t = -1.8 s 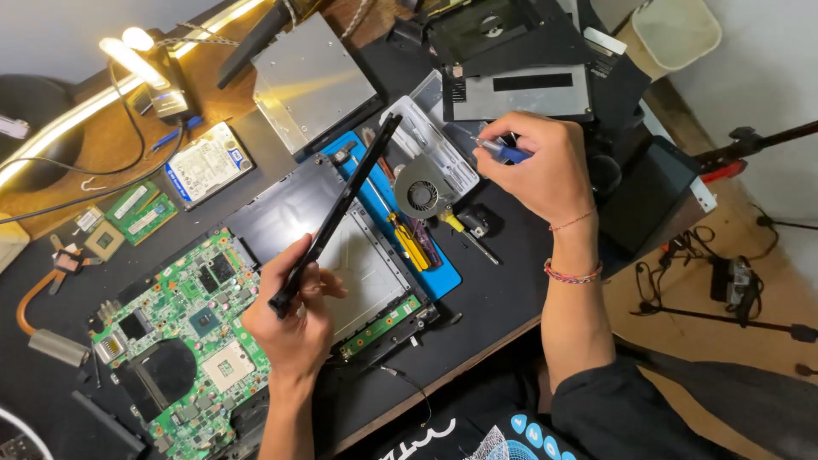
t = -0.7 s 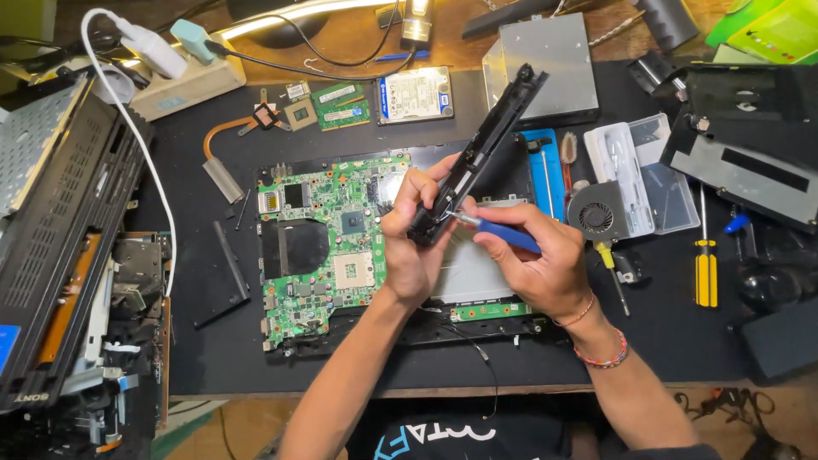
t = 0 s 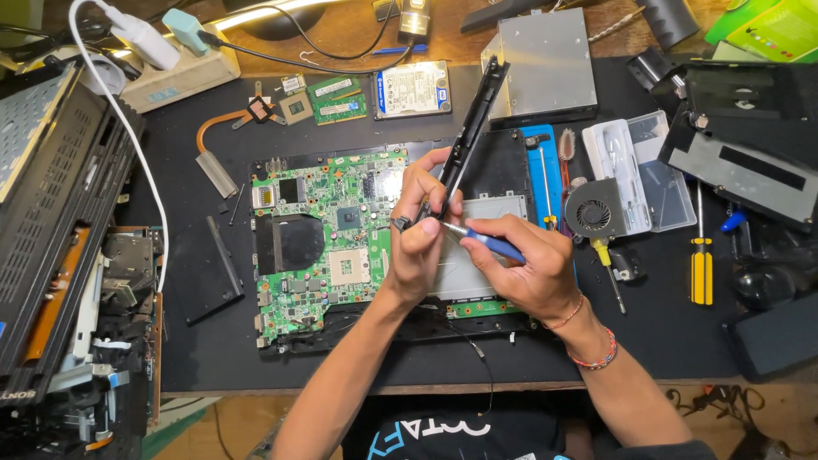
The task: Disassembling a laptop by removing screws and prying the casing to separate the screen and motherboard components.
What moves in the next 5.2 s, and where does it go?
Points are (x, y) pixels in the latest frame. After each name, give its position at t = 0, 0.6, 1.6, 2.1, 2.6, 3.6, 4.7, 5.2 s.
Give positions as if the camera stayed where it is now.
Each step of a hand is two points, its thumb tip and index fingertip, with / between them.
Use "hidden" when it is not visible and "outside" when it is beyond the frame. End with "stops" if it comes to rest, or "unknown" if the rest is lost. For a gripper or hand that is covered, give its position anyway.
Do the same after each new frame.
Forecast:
long black plastic casing strip: (469, 134) (469, 137) (478, 144) (490, 151) (494, 147) (486, 139) stops
left hand: (435, 224)/(434, 214) (439, 244)/(432, 231) (454, 256)/(445, 235) (459, 256)/(449, 241) (445, 249)/(446, 238) (457, 255)/(446, 237) (449, 249)/(449, 238) (452, 248)/(450, 238)
right hand: (464, 235)/(466, 226) (466, 223)/(455, 236) (472, 237)/(472, 246) (471, 238)/(479, 243) (452, 244)/(478, 235) (471, 236)/(482, 238) (479, 227)/(485, 245) (458, 241)/(484, 231)

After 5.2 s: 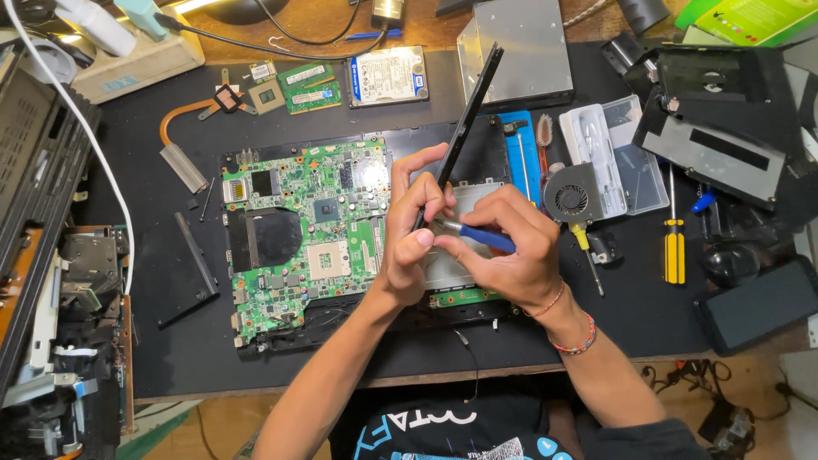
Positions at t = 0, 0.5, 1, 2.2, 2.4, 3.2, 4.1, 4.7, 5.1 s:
long black plastic casing strip: (464, 129) (458, 127) (454, 133) (479, 138) (481, 138) (478, 151) (470, 152) stops
left hand: (432, 236)/(430, 226) (420, 233)/(423, 225) (409, 227)/(420, 222) (426, 237)/(441, 229) (427, 235)/(439, 229) (418, 221)/(434, 226) (411, 219)/(429, 226) (406, 212)/(426, 221) (408, 208)/(431, 214)
right hand: (438, 229)/(464, 218) (441, 229)/(467, 225) (452, 222)/(458, 220) (448, 223)/(452, 229) (447, 223)/(451, 230) (449, 223)/(450, 228) (446, 223)/(456, 225) (443, 223)/(451, 226) (445, 221)/(449, 222)

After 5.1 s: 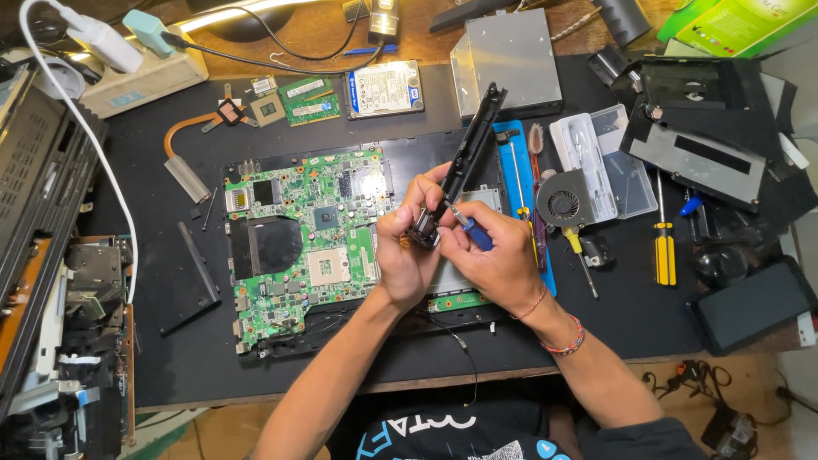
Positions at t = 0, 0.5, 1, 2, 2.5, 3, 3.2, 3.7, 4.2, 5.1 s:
long black plastic casing strip: (461, 162) (467, 164) (517, 178) (399, 168) (387, 195) (414, 196) (417, 185) (387, 168) (382, 167) (408, 199)
blue-handled precision screwdriver: (473, 230) (486, 229) (697, 201) (463, 216) (416, 243) (434, 234) (443, 231) (457, 238) (482, 205) (516, 190)
small black hinge bracket: hidden hidden hidden (364, 222) (382, 235) (393, 246) (393, 251) (399, 228) (428, 199) (420, 163)
left hand: (407, 214)/(430, 219) (405, 211)/(434, 214) (441, 220)/(461, 227) (274, 182)/(338, 207) (283, 201)/(344, 231) (314, 205)/(368, 232) (337, 223)/(382, 240) (294, 209)/(345, 225) (275, 212)/(331, 223) (279, 205)/(344, 233)
right hand: (443, 226)/(447, 227) (454, 226)/(460, 228) (663, 197)/(670, 203) (442, 214)/(440, 207) (389, 235)/(376, 218) (397, 240)/(402, 225) (406, 230)/(414, 226) (435, 228)/(435, 234) (462, 197)/(459, 212) (480, 177)/(502, 187)

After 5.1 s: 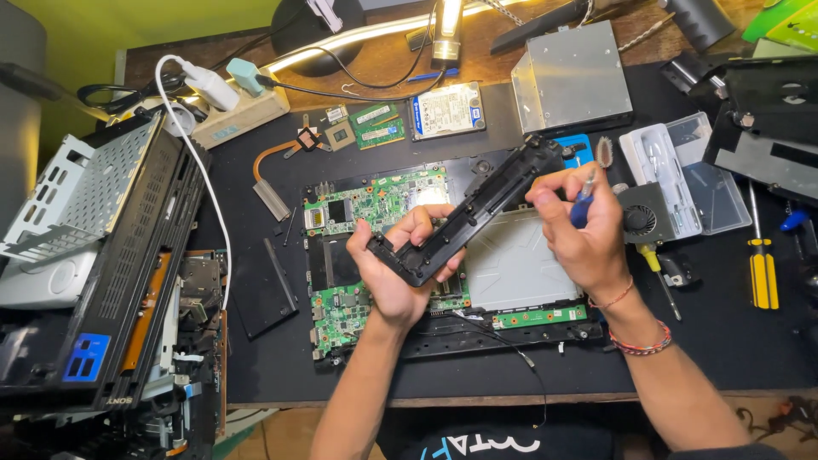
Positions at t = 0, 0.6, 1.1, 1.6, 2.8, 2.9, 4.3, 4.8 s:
long black plastic casing strip: (473, 212) (489, 217) (557, 167) (770, 105) (802, 65) stops
blue-handled precision screwdriver: (583, 202) (614, 192) (694, 183) outside (634, 192) (610, 200) (726, 162) (698, 157)
small black hinge bracket: (479, 172) (479, 172) (479, 172) (479, 172) (479, 172) (479, 172) (664, 170) (639, 162)
left hand: (354, 220)/(411, 245) (363, 212)/(418, 244) (510, 245)/(500, 201) (732, 133)/(794, 99) (412, 179)/(428, 172) (390, 196)/(406, 188) (377, 252)/(371, 231) (383, 252)/(377, 231)
right hand: (544, 189)/(567, 199) (570, 171)/(601, 180) (692, 144)/(696, 161) outside (625, 190)/(618, 197) (601, 194)/(593, 206) (696, 150)/(691, 150) (676, 145)/(668, 139)

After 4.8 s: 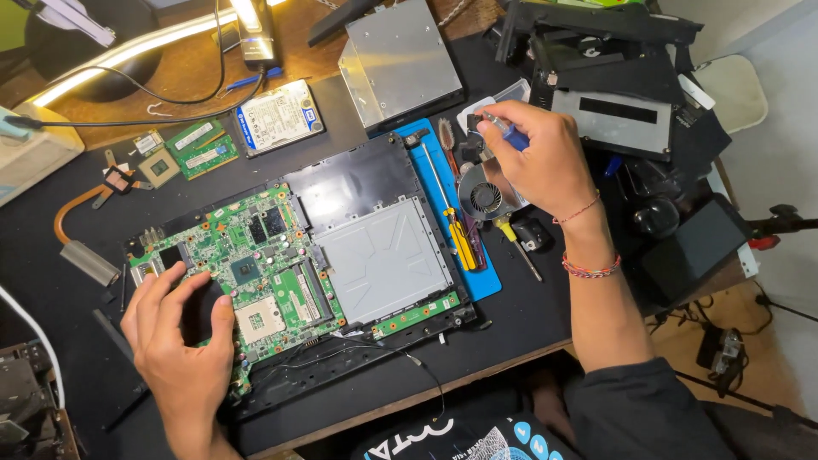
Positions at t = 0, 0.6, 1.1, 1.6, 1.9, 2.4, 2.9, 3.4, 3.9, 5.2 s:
blue-handled precision screwdriver: (509, 133) (459, 196) (447, 195) (457, 186) (467, 179) (311, 219) (298, 176) (287, 182) (281, 197) (241, 237)
yellow-handled screwdriver: (460, 239) (460, 239) (460, 239) (468, 249) (482, 246) (422, 219) hidden hidden hidden hidden
green laptop motherboard: (243, 282) (243, 282) (243, 282) (243, 282) (243, 282) (220, 296) (230, 286) (230, 286) (239, 284) (256, 275)
left hand: (220, 299)/(205, 277) (217, 301)/(201, 280) (214, 304)/(200, 282) (211, 303)/(198, 283) (205, 306)/(192, 286) (180, 305)/(169, 284) (123, 266)/(123, 251) (113, 270)/(113, 256) (101, 281)/(110, 264) (36, 305)/(43, 272)
right hand: (486, 125)/(481, 118) (437, 210)/(469, 215) (458, 203)/(478, 216) (469, 195)/(484, 206) (469, 190)/(481, 197) (301, 249)/(322, 233) (268, 220)/(294, 195) (260, 227)/(285, 207) (256, 222)/(283, 209) (228, 248)/(223, 227)

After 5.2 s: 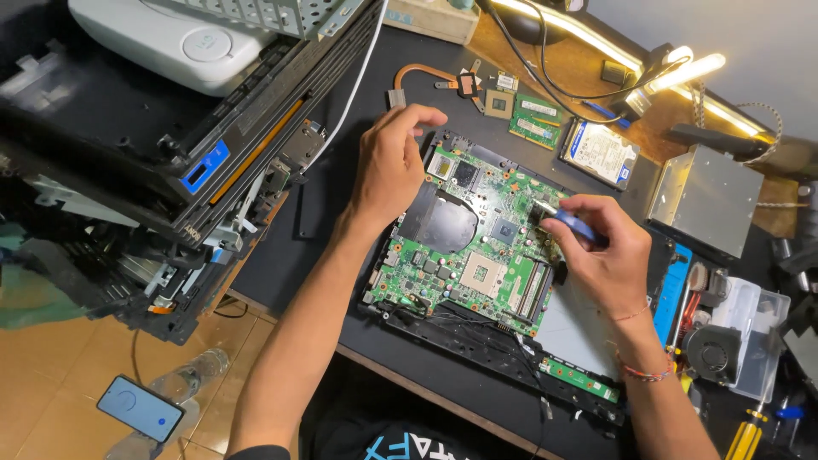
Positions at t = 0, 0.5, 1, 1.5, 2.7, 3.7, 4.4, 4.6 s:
blue-handled precision screwdriver: (571, 224) (500, 154) (468, 152) hidden (473, 156) hidden hidden hidden
left hand: (406, 132)/(448, 121) (386, 119)/(418, 110) (386, 120)/(417, 116) (377, 130)/(411, 114) (463, 185)/(473, 163) unknown
right hand: (547, 220)/(565, 205) (485, 160)/(479, 145) (449, 154)/(449, 152) (427, 156)/(452, 155) (486, 198)/(496, 146) unknown

